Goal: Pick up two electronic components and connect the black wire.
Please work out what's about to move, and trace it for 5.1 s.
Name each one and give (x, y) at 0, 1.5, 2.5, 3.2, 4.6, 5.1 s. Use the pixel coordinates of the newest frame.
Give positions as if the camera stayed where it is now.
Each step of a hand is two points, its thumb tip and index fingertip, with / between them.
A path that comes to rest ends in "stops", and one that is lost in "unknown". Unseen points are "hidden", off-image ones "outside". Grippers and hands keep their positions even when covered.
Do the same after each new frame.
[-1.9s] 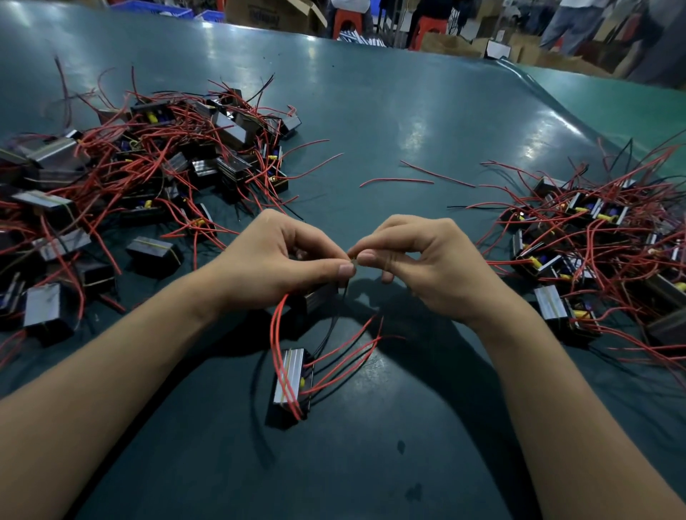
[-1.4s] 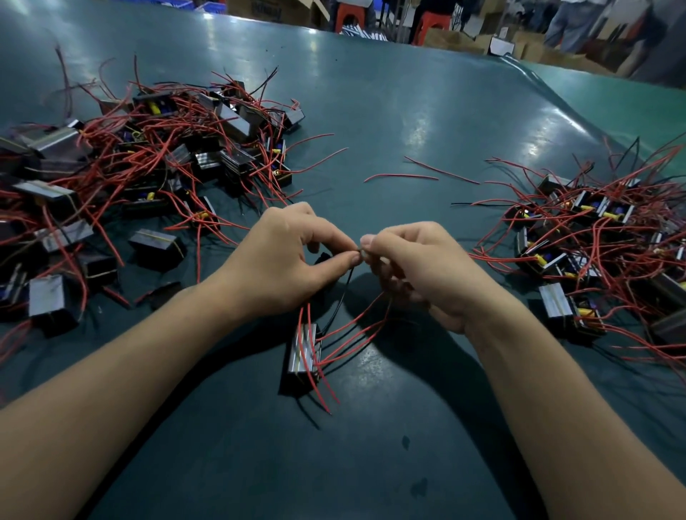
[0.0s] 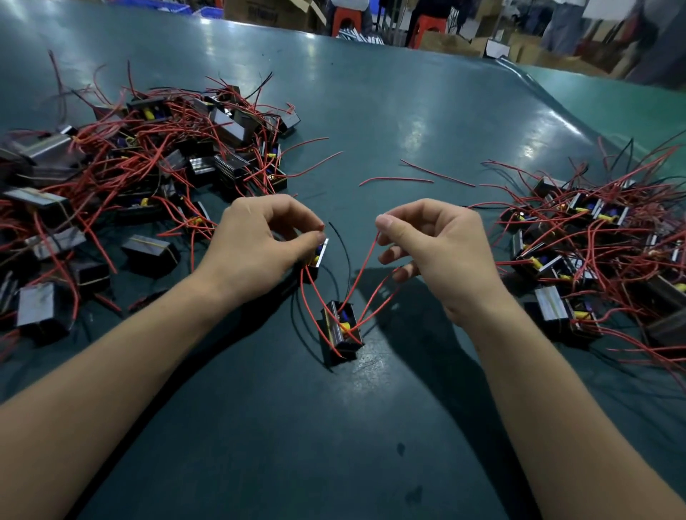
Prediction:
black electronic module with red and black wires: (341, 328) (322, 364) (302, 351) (306, 346) (301, 337) (288, 343)
black electronic module with red and black wires: (317, 255) (334, 289) hidden hidden (317, 270) (316, 262)
left hand: (328, 237)/(323, 229) (346, 270)/(347, 264) (353, 262)/(354, 254) (347, 247)/(344, 244) (341, 236)/(342, 233) (344, 250)/(343, 242)
right hand: (378, 219)/(383, 225) (346, 251)/(355, 259) (359, 255)/(360, 267) (344, 259)/(351, 235) (350, 245)/(349, 239) (349, 248)/(343, 250)

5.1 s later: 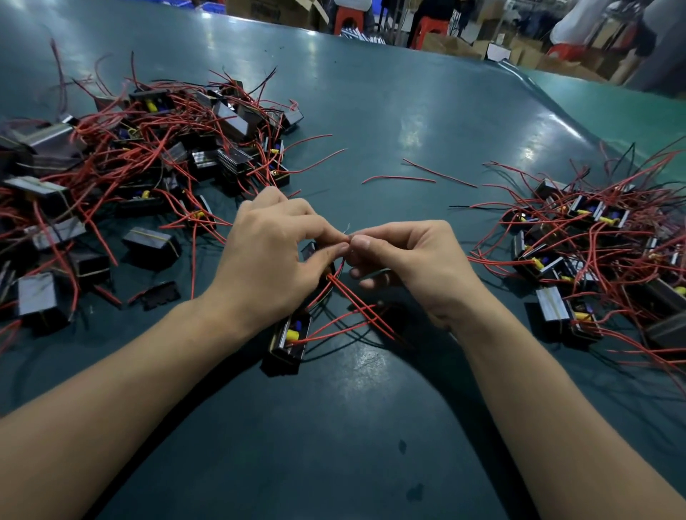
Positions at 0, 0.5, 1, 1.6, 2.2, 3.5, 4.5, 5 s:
black electronic module with red and black wires: (289, 338) (293, 334) (296, 323) (295, 325) (295, 334) (281, 349) stops
black electronic module with red and black wires: (319, 257) (314, 258) (330, 262) (325, 271) (326, 282) (317, 270) (329, 285) (325, 287)
left hand: (348, 245)/(346, 237) (353, 247)/(354, 247) (340, 240)/(341, 245) (336, 239)/(340, 241) (344, 247)/(347, 248) (346, 261)/(354, 263) stops
right hand: (352, 243)/(346, 246) (350, 239)/(355, 242) (354, 237)/(353, 235) (351, 245)/(346, 239) (356, 245)/(356, 244) (349, 250)/(361, 255) (375, 254)/(356, 243) (366, 254)/(358, 250)

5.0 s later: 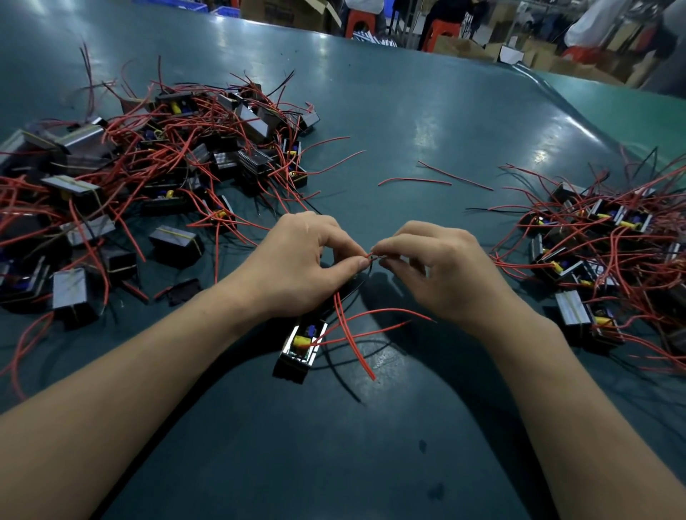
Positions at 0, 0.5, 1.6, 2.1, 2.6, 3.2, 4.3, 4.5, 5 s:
black electronic module with red and black wires: (343, 287) (344, 284) (335, 265) (348, 268) (338, 267) hidden hidden hidden (340, 272)
left hand: (365, 261)/(369, 264) (365, 260)/(372, 261) (363, 247)/(361, 251) (361, 239)/(365, 239) (359, 242)/(362, 245) (370, 269)/(367, 275) (372, 263)/(366, 272) (368, 266)/(366, 273) (372, 260)/(371, 266)
right hand: (384, 256)/(376, 252) (384, 255)/(372, 252) (376, 248)/(373, 232) (372, 238)/(377, 243) (376, 249)/(379, 250) (369, 250)/(364, 239) (375, 247)/(369, 223) (373, 250)/(368, 223) (378, 239)/(392, 266)

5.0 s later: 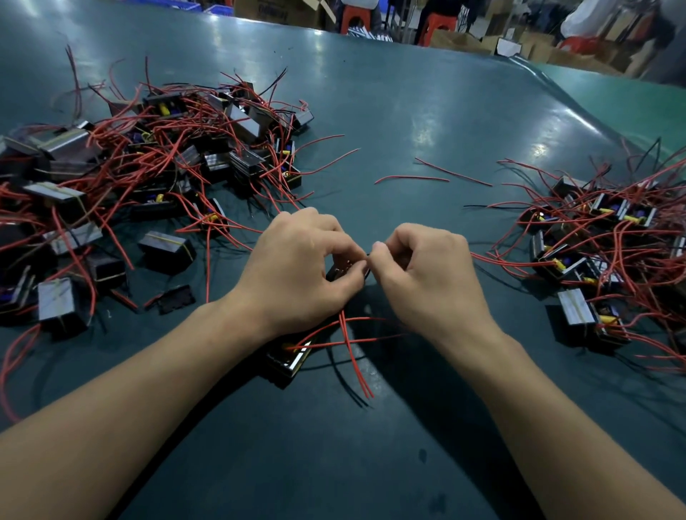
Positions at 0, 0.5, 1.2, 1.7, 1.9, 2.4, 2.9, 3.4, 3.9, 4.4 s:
black electronic module with red and black wires: (287, 359) (282, 357) (306, 342) (335, 305) (390, 294) (511, 269) stops
black electronic module with red and black wires: (337, 274) (333, 271) (352, 260) (337, 243) (359, 233) (526, 217) stops
black electronic module with red and black wires: (247, 167) (247, 167) (247, 167) (247, 167) hidden hidden hidden (282, 212) (390, 257) (410, 255)
left hand: (369, 262)/(368, 269) (365, 260)/(363, 265) (368, 237)/(370, 239) (288, 162)/(304, 189) (284, 156)/(300, 186) (288, 197)/(271, 170) (264, 179)/(252, 169) (290, 218)/(301, 189) (264, 209)/(270, 171) (285, 221)/(274, 191)
right hand: (374, 240)/(389, 268) (378, 253)/(369, 246) (393, 219)/(393, 253) (298, 299)/(308, 232) (349, 262)/(354, 253) (353, 267)/(362, 253) (357, 251)/(360, 258) (367, 241)/(369, 256) (375, 245)/(371, 222) (401, 256)/(377, 233)

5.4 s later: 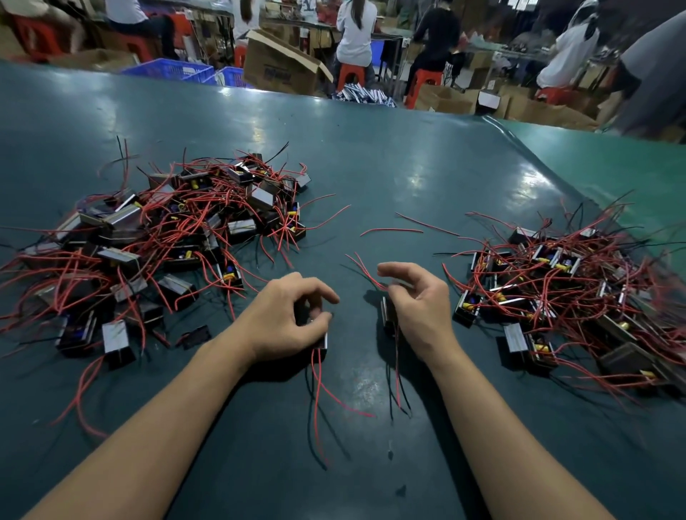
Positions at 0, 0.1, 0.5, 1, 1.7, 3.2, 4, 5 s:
black electronic module with red and black wires: (389, 314) (392, 312) (383, 320) (372, 330) (350, 359) (336, 356) (334, 355) (329, 358)
black electronic module with red and black wires: (317, 335) (314, 333) (301, 331) (301, 330) (311, 339) (294, 354) (292, 354) (290, 361)
left hand: (328, 313)/(337, 301) (324, 299)/(328, 292) (324, 292)/(322, 271) (326, 283)/(310, 264) (336, 275)/(340, 265) (335, 283)/(341, 284) (339, 279)/(344, 278) (342, 291)/(347, 293)
right hand: (399, 294)/(379, 270) (418, 316)/(380, 288) (368, 310)/(373, 308) (354, 293)/(344, 280) (342, 281)/(347, 275) (363, 266)/(367, 279) (355, 273)/(355, 276) (359, 287)/(364, 293)

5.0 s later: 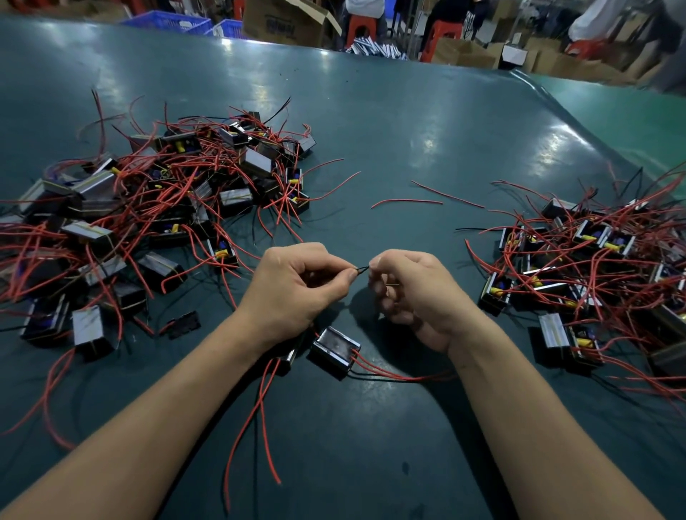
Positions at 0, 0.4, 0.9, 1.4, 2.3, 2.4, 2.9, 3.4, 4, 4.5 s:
black electronic module with red and black wires: (334, 351) (335, 349) (335, 353) (340, 340) (349, 336) (349, 336) (348, 337) (343, 329) (344, 330) (339, 334)
black electronic module with red and black wires: (289, 353) (290, 349) (285, 357) (304, 332) (311, 328) (311, 327) (309, 329) hidden hidden hidden
left hand: (349, 274)/(355, 277) (344, 267)/(347, 270) (354, 279)/(357, 281) (339, 242)/(345, 242) (325, 251)/(304, 281) (338, 266)/(306, 284) (324, 267)/(307, 288) (336, 251)/(336, 247) (351, 256)/(353, 256) (353, 265)/(353, 266)
right hand: (370, 268)/(376, 276) (358, 264)/(367, 262) (364, 261)/(370, 285) (373, 242)/(368, 275) (361, 253)/(357, 260) (364, 255)/(361, 247) (376, 247)/(379, 246) (375, 253)/(382, 258) (360, 251)/(358, 238) (371, 247)/(366, 263)

